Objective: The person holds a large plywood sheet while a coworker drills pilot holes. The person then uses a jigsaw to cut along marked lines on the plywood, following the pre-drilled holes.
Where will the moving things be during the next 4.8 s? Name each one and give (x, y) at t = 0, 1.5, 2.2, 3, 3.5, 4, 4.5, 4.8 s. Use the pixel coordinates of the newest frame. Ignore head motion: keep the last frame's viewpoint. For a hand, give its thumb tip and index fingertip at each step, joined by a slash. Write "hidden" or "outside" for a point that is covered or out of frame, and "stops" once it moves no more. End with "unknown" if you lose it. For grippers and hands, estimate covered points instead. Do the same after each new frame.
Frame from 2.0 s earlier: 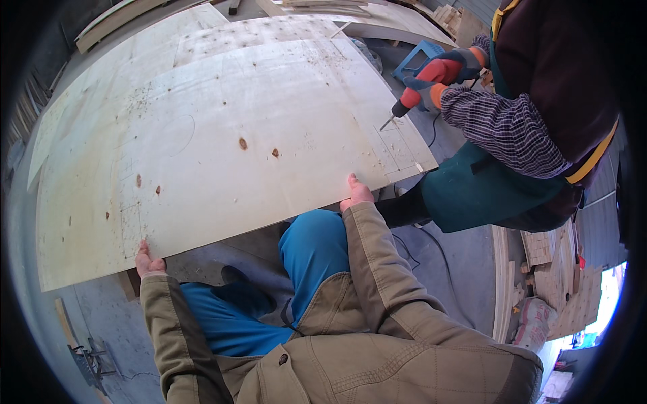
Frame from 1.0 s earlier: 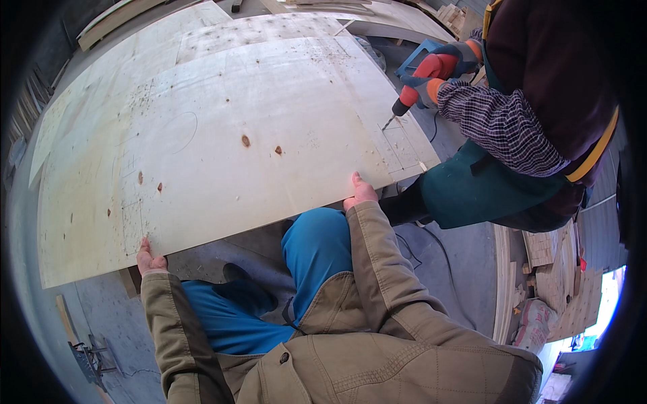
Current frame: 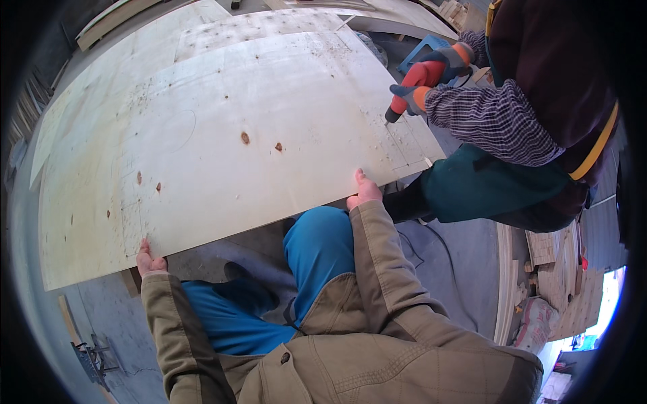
large plywood sheet: (225, 145) (227, 144) (226, 144) (216, 141) (212, 151) (197, 149) (186, 144) (183, 136)
left hand: (142, 238)/(147, 233) (143, 237)/(149, 232) (142, 238)/(148, 233) (148, 236)/(154, 233) (152, 245)/(158, 242) (107, 251)/(113, 245) (108, 255)/(118, 255) (108, 243)/(117, 244)
right hand: (361, 169)/(356, 169) (360, 170)/(357, 168) (360, 169)/(355, 169) (360, 173)/(352, 173) (367, 184)/(369, 182) (312, 185)/(306, 184) (302, 186)/(294, 189) (345, 198)/(340, 202)

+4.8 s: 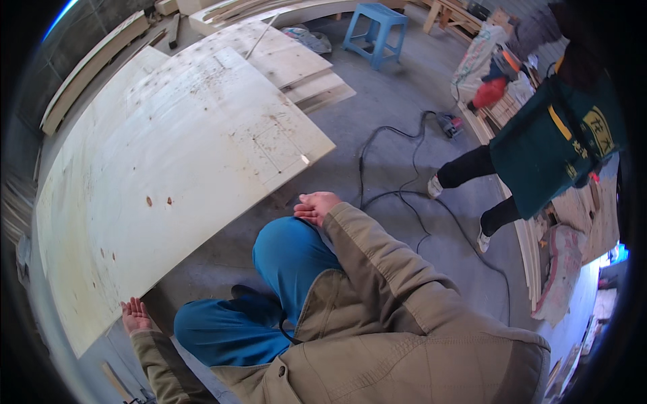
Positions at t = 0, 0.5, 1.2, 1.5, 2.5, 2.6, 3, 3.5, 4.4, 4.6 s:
red and gray corded jigsaw: (449, 125) (449, 125) (449, 125) (449, 125) (403, 178) (398, 183) (398, 183) (403, 188) (420, 188) (435, 166)
left hand: (119, 301)/(127, 300) (169, 245)/(175, 241) (224, 251)/(220, 251) (233, 246)/(229, 245) (234, 249)/(233, 246) (232, 252)/(229, 249) (232, 269)/(227, 265) (241, 271)/(235, 266) (278, 228)/(273, 227) (265, 211)/(268, 217)
right hand: (301, 196)/(300, 201) (386, 249)/(385, 252) (350, 213)/(367, 212) (352, 204)/(353, 208) (383, 311)/(390, 307) (387, 274)/(395, 273) (389, 194)/(387, 205) (399, 199)/(398, 204) (435, 176)/(442, 176) (449, 148)/(458, 146)

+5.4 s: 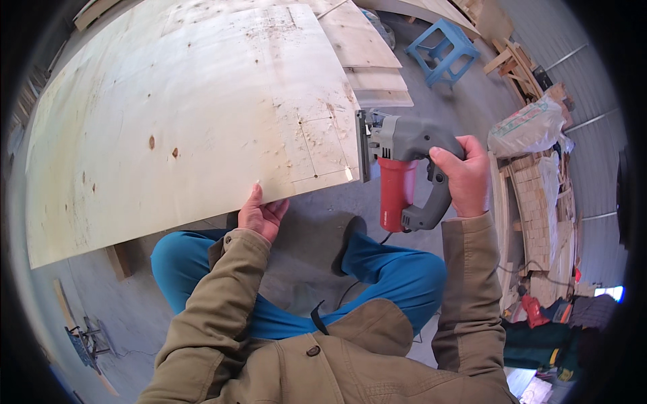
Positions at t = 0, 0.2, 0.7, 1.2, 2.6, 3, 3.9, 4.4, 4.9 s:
red and gray corded jigsaw: (402, 162) (397, 166) (423, 182) (443, 202) (438, 208) (440, 211) stops
left hand: (261, 186)/(272, 185) (316, 209)/(320, 210) (351, 203)/(346, 183) (343, 187)/(344, 176) (343, 197)/(343, 200) (346, 181)/(339, 171) (340, 164)/(341, 164) (356, 203)/(354, 202) (346, 174)/(331, 178)
right hand: (437, 149)/(446, 148) (430, 153)/(440, 151) (464, 181)/(473, 176) (477, 203)/(486, 199) (468, 207)/(477, 204) stops

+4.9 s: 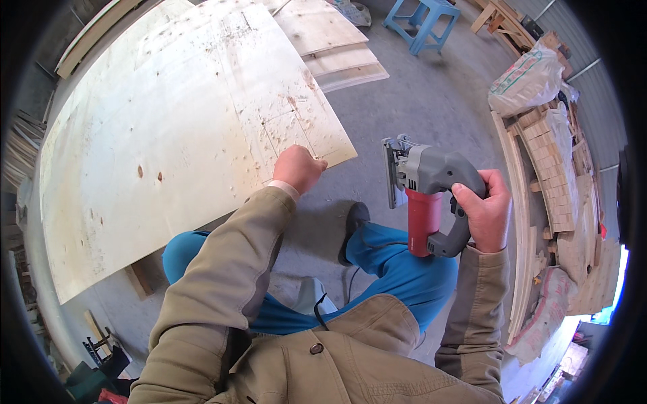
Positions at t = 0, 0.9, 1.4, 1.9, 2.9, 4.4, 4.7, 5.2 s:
red and gray corded jigsaw: (424, 189) (426, 192) (428, 192) (427, 194) (413, 160) (359, 187) (356, 185) (340, 172)
left hand: (323, 164)/(310, 170) (315, 179)/(312, 179) (317, 162)/(309, 165) (321, 253)/(330, 235) (294, 272)/(293, 246) (362, 239)/(375, 226) (359, 227)/(372, 221) (352, 214)/(365, 212)

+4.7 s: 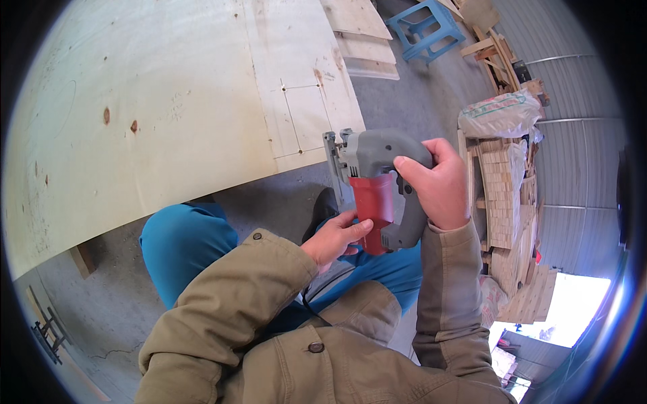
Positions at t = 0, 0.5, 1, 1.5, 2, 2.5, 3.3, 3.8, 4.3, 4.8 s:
large plywood sheet: (157, 96) (157, 96) (157, 96) (163, 111) stops
red and gray corded jigsaw: (379, 180) (366, 164) (368, 167) (370, 175) (367, 173) (370, 171) (365, 170) (364, 169) (364, 166) (364, 163)
left hand: (372, 220)/(372, 213) (368, 207)/(369, 205) (280, 167)/(287, 167) (258, 160)/(271, 160) stops
right hand: (403, 159)/(413, 155) (386, 171)/(385, 158) (398, 185)/(396, 166) (399, 186)/(397, 170) (390, 170)/(394, 158) (394, 162)/(397, 156) (389, 155)/(393, 154) (388, 153)/(393, 154) (388, 150)/(393, 151) (390, 148)/(394, 148)

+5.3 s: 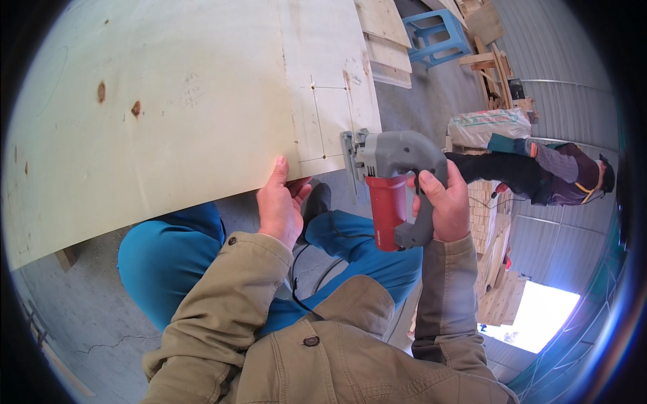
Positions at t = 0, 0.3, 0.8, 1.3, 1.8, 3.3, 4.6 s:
red and gray corded jigsaw: (393, 179) (393, 177) (393, 174) (392, 171) hidden (391, 162) (390, 156)

